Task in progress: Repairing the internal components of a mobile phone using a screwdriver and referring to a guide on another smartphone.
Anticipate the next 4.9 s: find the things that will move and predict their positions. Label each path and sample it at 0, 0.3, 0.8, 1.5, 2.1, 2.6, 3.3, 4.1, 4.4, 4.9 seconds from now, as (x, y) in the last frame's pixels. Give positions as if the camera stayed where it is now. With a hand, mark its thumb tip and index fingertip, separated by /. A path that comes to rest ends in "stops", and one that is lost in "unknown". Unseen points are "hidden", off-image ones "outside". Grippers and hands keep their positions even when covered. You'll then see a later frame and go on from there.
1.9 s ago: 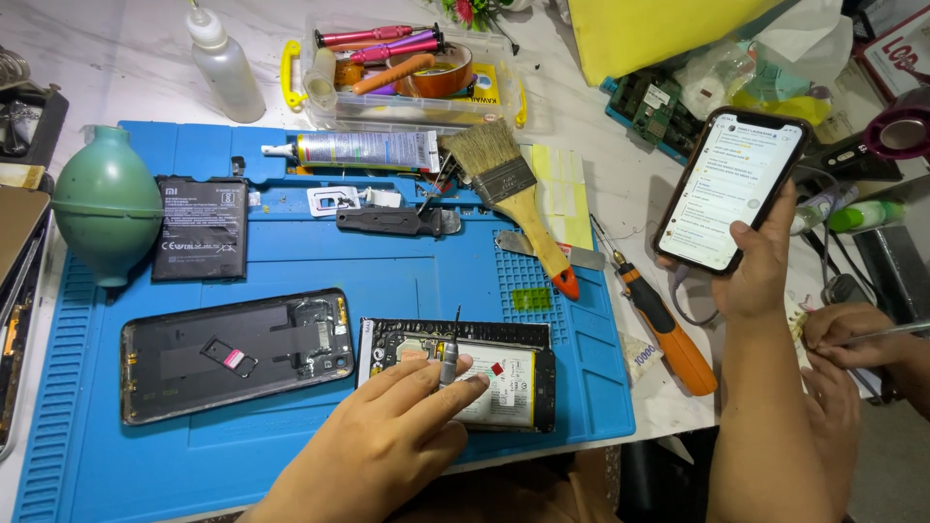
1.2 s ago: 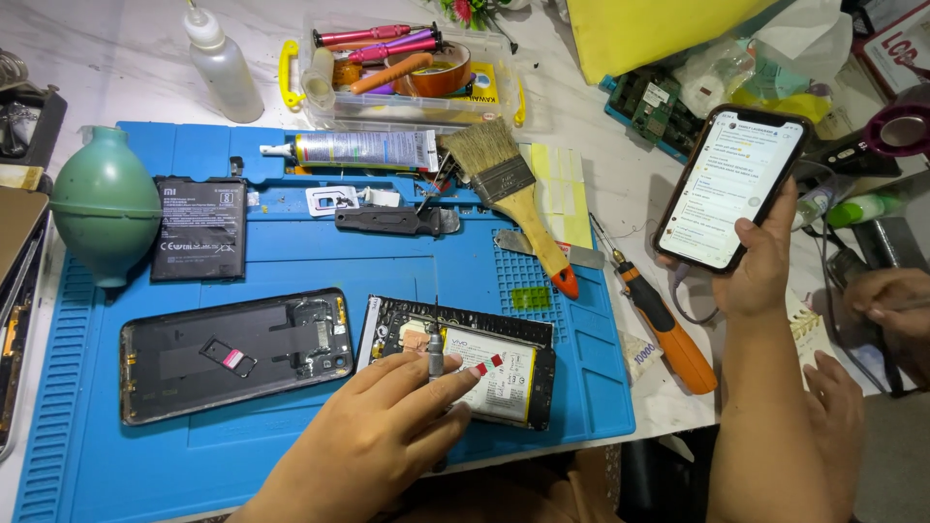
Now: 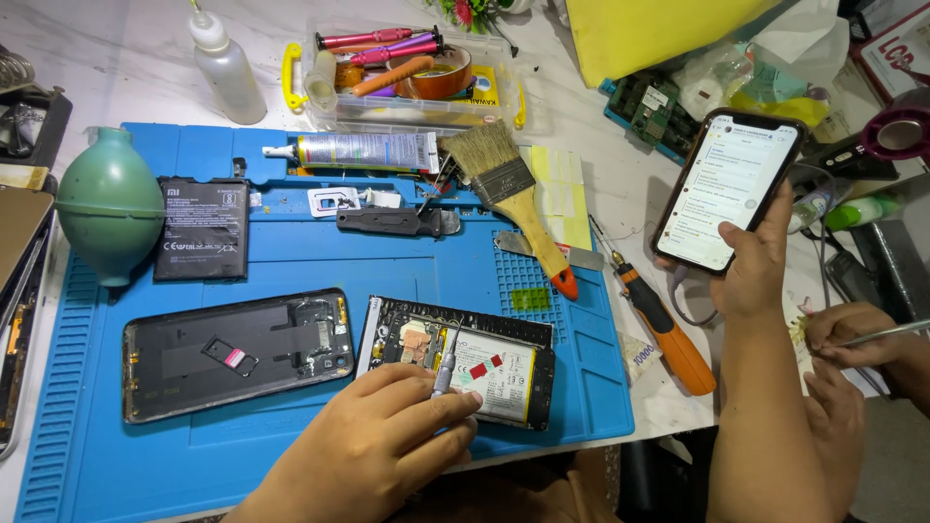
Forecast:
silver precision screwdriver: (443, 378) (444, 379) (444, 379) (443, 380) (443, 380) (444, 380) (445, 372) (437, 414) (443, 420) (444, 423)
left hand: (462, 440)/(459, 435) (463, 443)/(458, 435) (462, 440)/(460, 435) (460, 438)/(458, 437) (459, 442)/(457, 437) (460, 442)/(458, 437) (454, 443)/(467, 426) (487, 476)/(464, 430) (478, 488)/(479, 465) (486, 472)/(461, 453)
right hand: (727, 224)/(777, 168) (729, 226)/(777, 167) (719, 235)/(778, 170) (726, 225)/(779, 173) (716, 231)/(770, 168) (715, 234)/(771, 168) (714, 235)/(770, 169) (713, 237)/(776, 173) (737, 215)/(776, 170) (725, 228)/(770, 168)

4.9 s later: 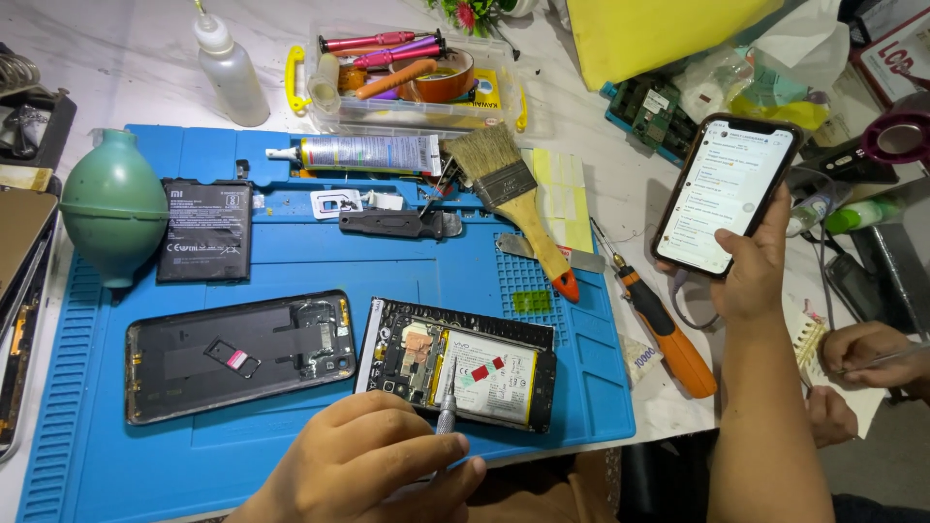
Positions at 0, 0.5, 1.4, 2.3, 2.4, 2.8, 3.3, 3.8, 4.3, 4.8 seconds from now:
silver precision screwdriver: (445, 423) (445, 424) (455, 414) (460, 410) stops
left hand: (486, 472)/(461, 453) (486, 472)/(461, 453) (478, 460)/(468, 450) (477, 458)/(463, 434) stops

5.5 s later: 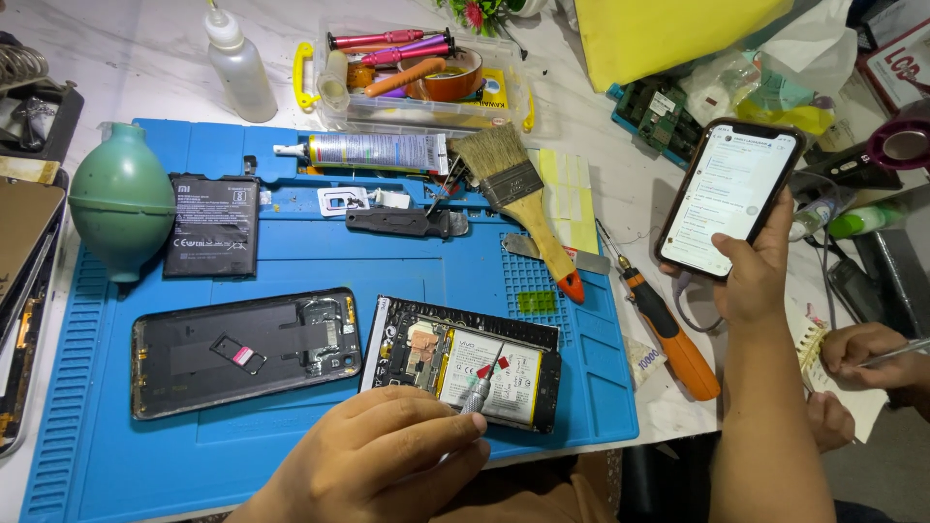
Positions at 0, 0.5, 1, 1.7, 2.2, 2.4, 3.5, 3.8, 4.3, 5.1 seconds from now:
silver precision screwdriver: (471, 407) (469, 408) (469, 407) (459, 430) (470, 417) (470, 416) (450, 415) (448, 420) (467, 402) (462, 417)
left hand: (485, 454)/(470, 434) (484, 454)/(472, 430) (482, 454)/(473, 425) (486, 466)/(483, 461) (489, 454)/(470, 439) (489, 454)/(471, 439) (447, 477)/(473, 436) (464, 472)/(467, 452) (464, 458)/(460, 450) (471, 470)/(461, 469)
right hand: (720, 233)/(774, 176) (716, 238)/(771, 176) (717, 240)/(769, 174) (736, 229)/(764, 172) (717, 244)/(770, 176) (717, 245)/(768, 175) (735, 226)/(760, 169) stops

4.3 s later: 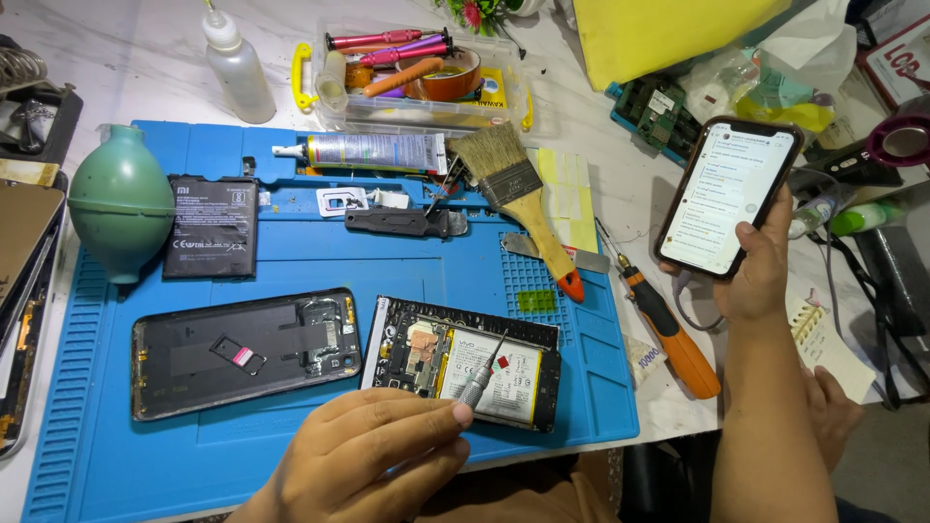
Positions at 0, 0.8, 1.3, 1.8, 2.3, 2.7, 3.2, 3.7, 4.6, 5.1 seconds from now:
silver precision screwdriver: (466, 401) (462, 416) (461, 417) (461, 417) (459, 400) (401, 406) (360, 369) (526, 388) (459, 401) (451, 401)
left hand: (464, 458)/(460, 449) (471, 469)/(461, 469) (472, 470)/(461, 469) (472, 467)/(462, 472) (469, 455)/(463, 445) (381, 395)/(407, 384) (321, 409)/(381, 367) (516, 433)/(496, 390) (431, 367)/(467, 356) (422, 445)/(519, 334)
right hand: (738, 225)/(764, 166) (737, 224)/(766, 166) (736, 227)/(761, 168) (735, 226)/(761, 167) (745, 222)/(759, 168) (746, 223)/(760, 168) (755, 222)/(765, 174) stops

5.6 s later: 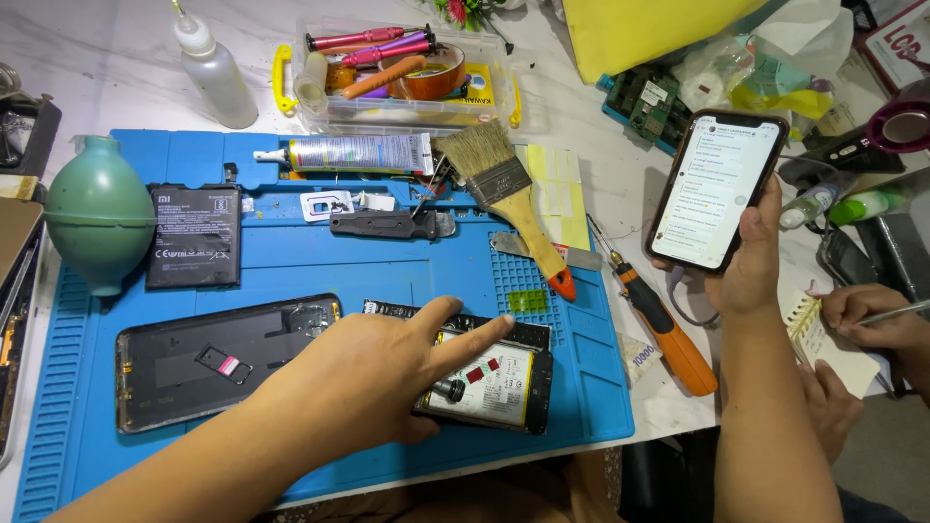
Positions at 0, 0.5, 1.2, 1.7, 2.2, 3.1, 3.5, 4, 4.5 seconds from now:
smartphone with lit screen: (716, 192) (714, 192) (714, 191) (718, 192) (720, 190) (717, 194) (695, 217) (683, 223) (686, 221)
left hand: (426, 431)/(509, 322) (443, 433)/(506, 315) (436, 428)/(505, 315) (436, 427)/(502, 316) (437, 423)/(502, 315) (441, 419)/(503, 314) (437, 422)/(500, 316) (439, 430)/(500, 315) (440, 429)/(498, 316)
right hand: (747, 215)/(748, 160) (744, 213)/(747, 158) (742, 218)/(742, 160) (731, 221)/(749, 159) (714, 229)/(763, 166) (722, 212)/(744, 162) (765, 196)/(723, 193) (694, 186)/(671, 175) (729, 178)/(696, 159)

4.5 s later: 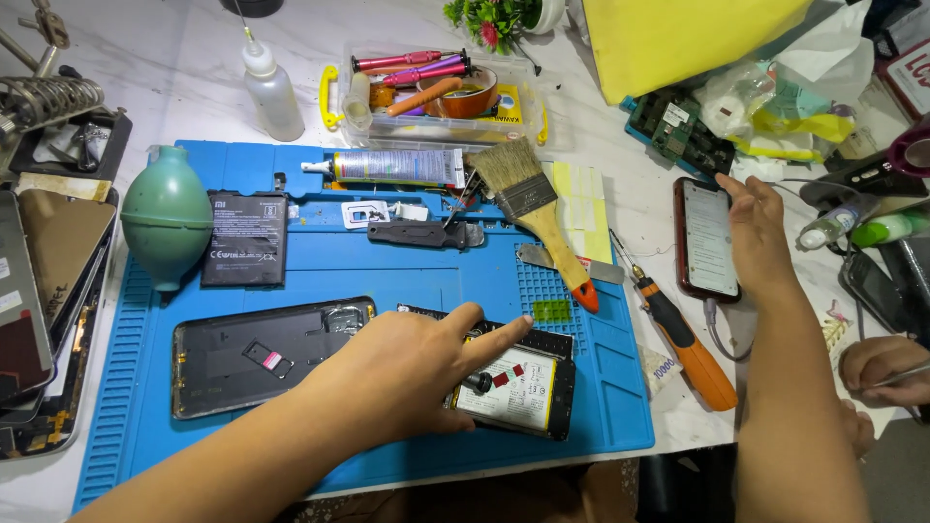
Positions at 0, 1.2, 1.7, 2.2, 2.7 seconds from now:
right hand: (753, 197)/(718, 178) (771, 207)/(723, 184) (735, 246)/(755, 193) (734, 259)/(744, 208) (721, 298)/(748, 202)

